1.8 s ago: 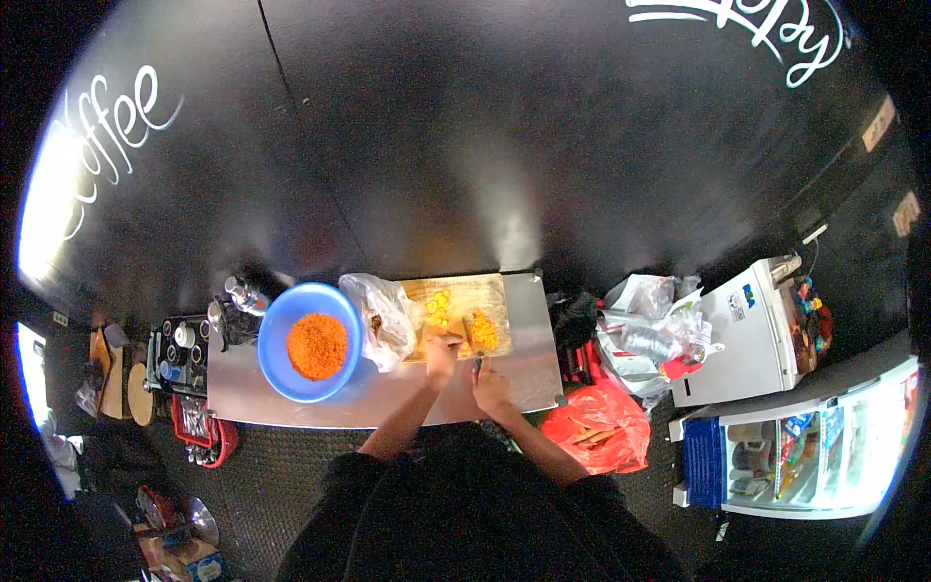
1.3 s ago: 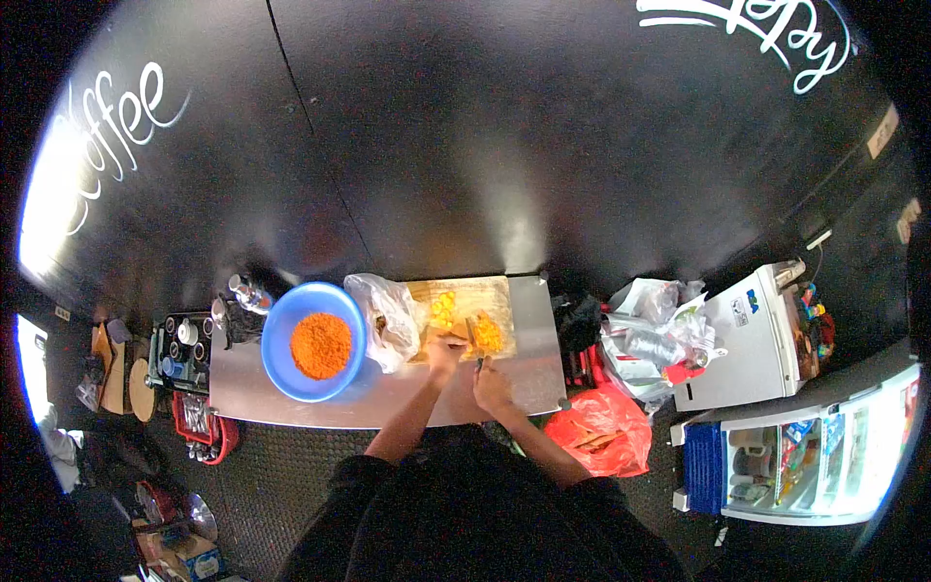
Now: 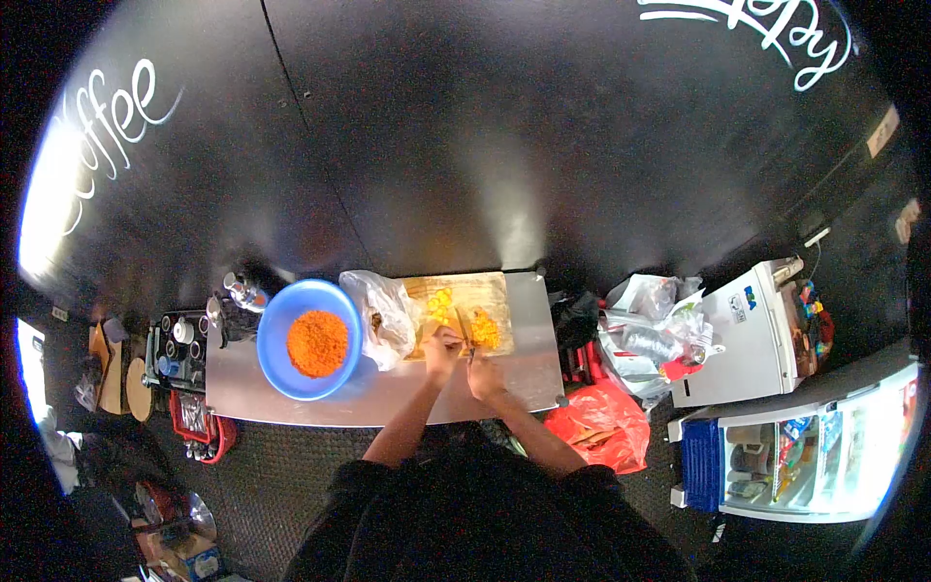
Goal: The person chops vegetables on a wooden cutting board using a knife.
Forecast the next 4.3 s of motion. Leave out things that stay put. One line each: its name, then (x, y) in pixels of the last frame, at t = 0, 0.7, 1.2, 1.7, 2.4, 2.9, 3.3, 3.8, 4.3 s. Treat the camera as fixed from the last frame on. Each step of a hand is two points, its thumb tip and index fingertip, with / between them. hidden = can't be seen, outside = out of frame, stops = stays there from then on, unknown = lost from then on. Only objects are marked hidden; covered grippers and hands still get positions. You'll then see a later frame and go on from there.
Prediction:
kitchen knife with black handle: (465, 333) (464, 333) (467, 335) (474, 333) (479, 342) (474, 343) (479, 343) stops
left hand: (462, 342)/(455, 335) (459, 343)/(456, 339) (458, 344)/(456, 339) (463, 335)/(459, 329) (462, 339)/(471, 334) (463, 342)/(473, 340) (474, 331)/(479, 329) (485, 342)/(476, 322) (471, 325)/(463, 315)
right hand: (469, 360)/(480, 353) (467, 360)/(476, 354) (471, 361)/(480, 354) (490, 359)/(499, 348) (492, 360)/(498, 349) (490, 362)/(495, 349) (494, 362)/(499, 352) (498, 363)/(501, 350) (511, 370)/(514, 355)

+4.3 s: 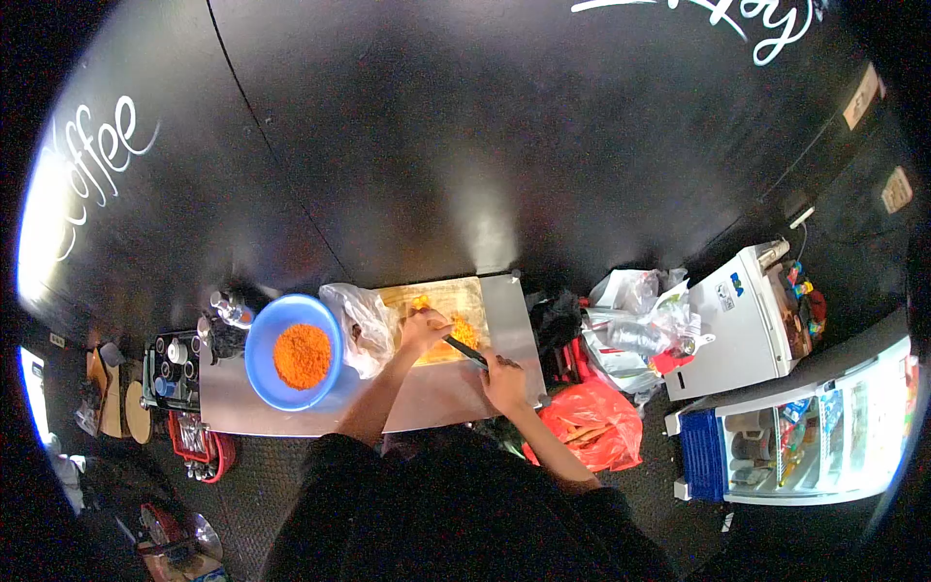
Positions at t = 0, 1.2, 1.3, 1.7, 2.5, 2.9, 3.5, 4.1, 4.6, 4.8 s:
kitchen knife with black handle: (460, 346) (458, 354) (459, 354) (466, 353) (448, 361) (451, 351) (449, 349) (446, 350) (443, 339) (443, 343)
yellow vegetable slices: hidden (417, 308) (419, 306) (421, 302) (408, 321) (417, 347) (426, 356) (434, 353) stops
left hand: (447, 330)/(438, 321) (413, 321)/(413, 309) (416, 316)/(415, 304) (423, 313)/(418, 302) (405, 325)/(409, 320) (421, 349)/(422, 343) (427, 359)/(428, 352) (431, 357)/(435, 350) (429, 365)/(434, 351) (429, 365)/(434, 351)
right hand: (486, 371)/(488, 356) (473, 374)/(480, 365) (473, 378)/(480, 365) (481, 378)/(488, 364) (463, 383)/(470, 371) (459, 370)/(467, 357) (451, 377)/(460, 360) stops

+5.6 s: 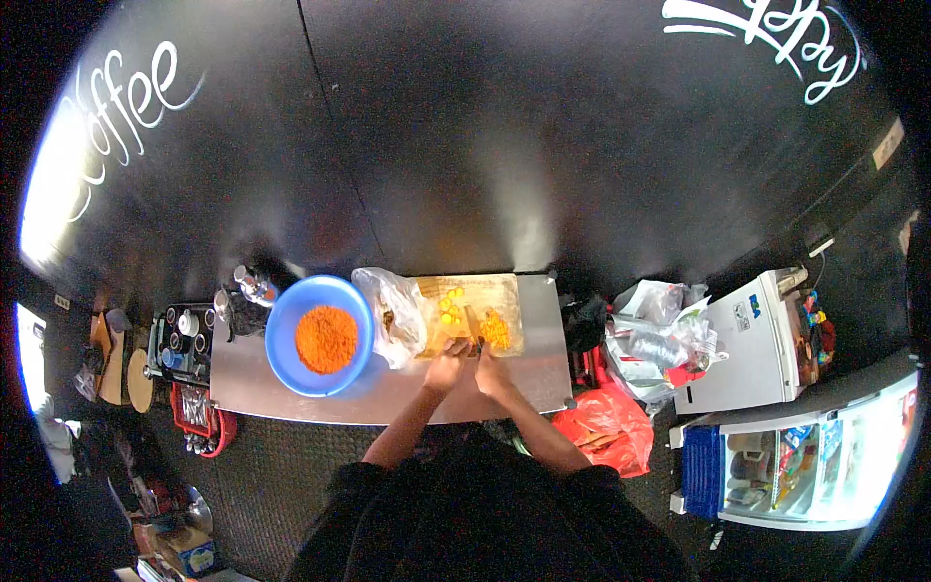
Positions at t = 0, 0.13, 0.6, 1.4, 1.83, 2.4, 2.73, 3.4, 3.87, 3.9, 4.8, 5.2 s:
kitchen knife with black handle: (476, 333) (474, 333) (475, 333) (474, 332) (472, 330) (476, 330) (479, 330) (488, 341) (492, 339) (492, 337) (483, 352) (487, 339)
yellow vegetable slices: hidden hidden hidden hidden hidden hidden hidden hidden hidden hidden (448, 322) (474, 340)
left hand: (463, 359)/(468, 344) (462, 361)/(468, 344) (462, 361)/(467, 346) (462, 364)/(468, 345) (464, 365)/(469, 346) (465, 360)/(471, 344) (469, 348)/(473, 337) (485, 345)/(486, 342) (465, 325)/(470, 316) (460, 322)/(465, 312) (451, 330)/(446, 320) (474, 349)/(474, 336)
right hand: (479, 360)/(487, 346) (478, 366)/(486, 350) (474, 358)/(483, 340) (474, 363)/(486, 344) (475, 362)/(485, 341) (482, 358)/(490, 345) (493, 355)/(501, 342) (500, 357)/(507, 347) (502, 361)/(510, 350) (502, 361)/(511, 351) (501, 373)/(508, 362) (493, 361)/(501, 356)

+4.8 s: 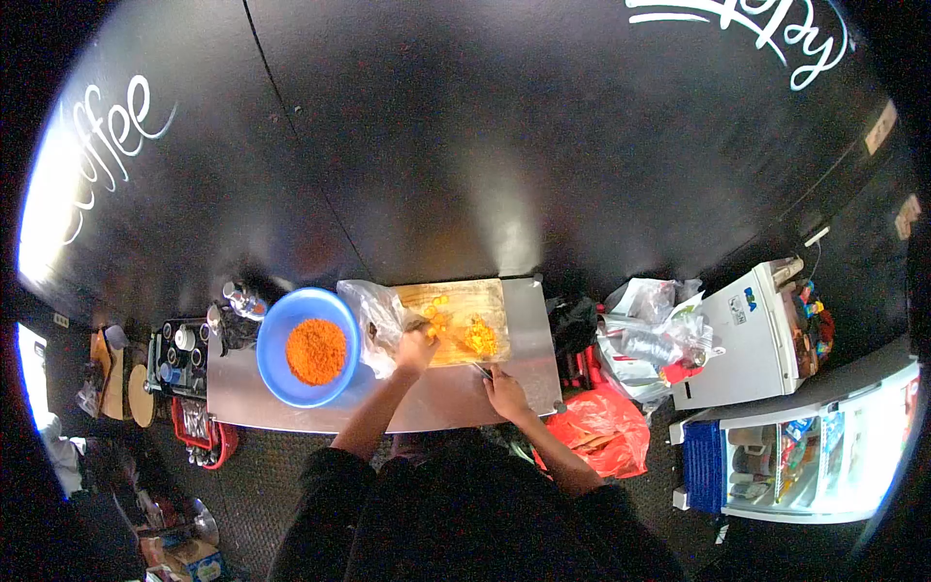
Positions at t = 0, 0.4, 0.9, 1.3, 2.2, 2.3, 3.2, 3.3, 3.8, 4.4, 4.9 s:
kitchen knife with black handle: (468, 359) (472, 346) (468, 346) (463, 340) (462, 339) (460, 337) (459, 340) (457, 334) (457, 339) (463, 337) (465, 353)
yellow vegetable slices: (432, 330) (459, 347) (460, 353) (459, 354) (459, 353) (457, 353) (455, 356) (455, 357) (453, 358) hidden hidden
left hand: (435, 339)/(430, 329) (459, 356)/(458, 344) (455, 352)/(458, 346) (454, 353)/(457, 349) (457, 359)/(460, 351) (456, 359)/(459, 350) (448, 370)/(455, 354) (448, 369)/(457, 352) (448, 371)/(454, 352) (458, 363)/(461, 348) (462, 357)/(461, 348)
right hand: (487, 380)/(494, 368) (479, 368)/(487, 362) (468, 369)/(480, 365) (468, 365)/(480, 357) (467, 364)/(473, 354) (464, 363)/(471, 352) (466, 367)/(472, 358) (462, 359)/(468, 350) (460, 362)/(465, 353) (474, 363)/(482, 352) (482, 364)/(482, 349)

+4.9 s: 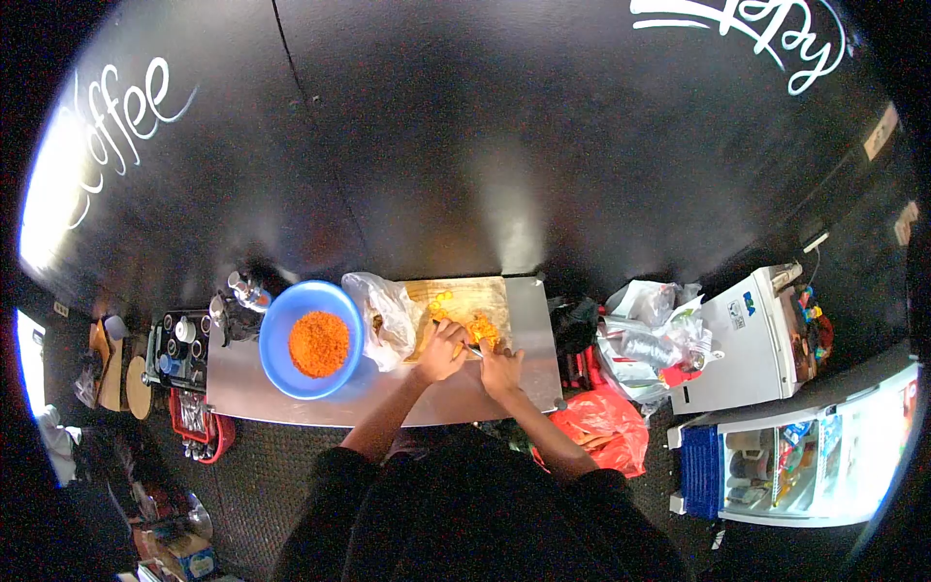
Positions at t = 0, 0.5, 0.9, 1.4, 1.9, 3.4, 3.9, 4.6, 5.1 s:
yellow vegetable slices: hidden hidden hidden hidden (441, 297) (456, 348) stops
left hand: (465, 350)/(465, 341) (470, 348)/(472, 339) (475, 346)/(483, 331) (435, 317)/(434, 311) (442, 301)/(440, 291) (457, 350)/(458, 343) stops
right hand: (484, 358)/(485, 344) (491, 361)/(490, 348) (495, 354)/(494, 340) (497, 360)/(501, 346) (494, 369)/(501, 357) (476, 371)/(486, 363) (464, 364)/(476, 354) stops

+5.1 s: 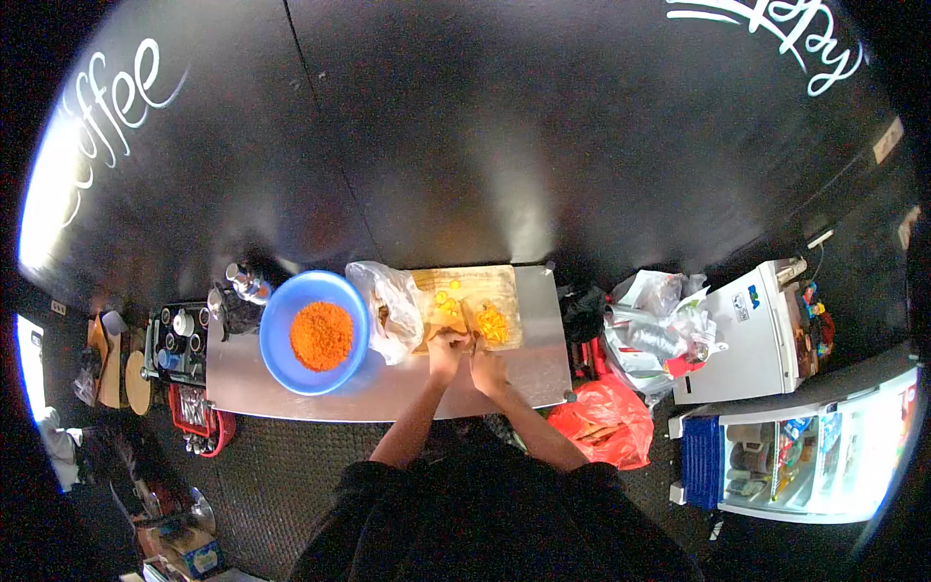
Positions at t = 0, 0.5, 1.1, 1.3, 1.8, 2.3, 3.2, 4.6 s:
kitchen knife with black handle: (471, 326) (469, 328) (469, 325) (467, 330) (478, 325) (485, 322) (488, 334) (492, 337)
left hand: (467, 340)/(466, 336) (463, 340)/(462, 336) (462, 341)/(464, 336) (461, 343)/(463, 338) (463, 341)/(464, 337) (472, 324)/(473, 321) (484, 333)/(487, 331) (475, 332)/(485, 332)
right hand: (472, 355)/(484, 341) (471, 356)/(482, 343) (469, 356)/(480, 341) (465, 356)/(476, 343) (481, 350)/(492, 340) (485, 342)/(490, 343) (497, 348)/(506, 338) (504, 357)/(514, 348)

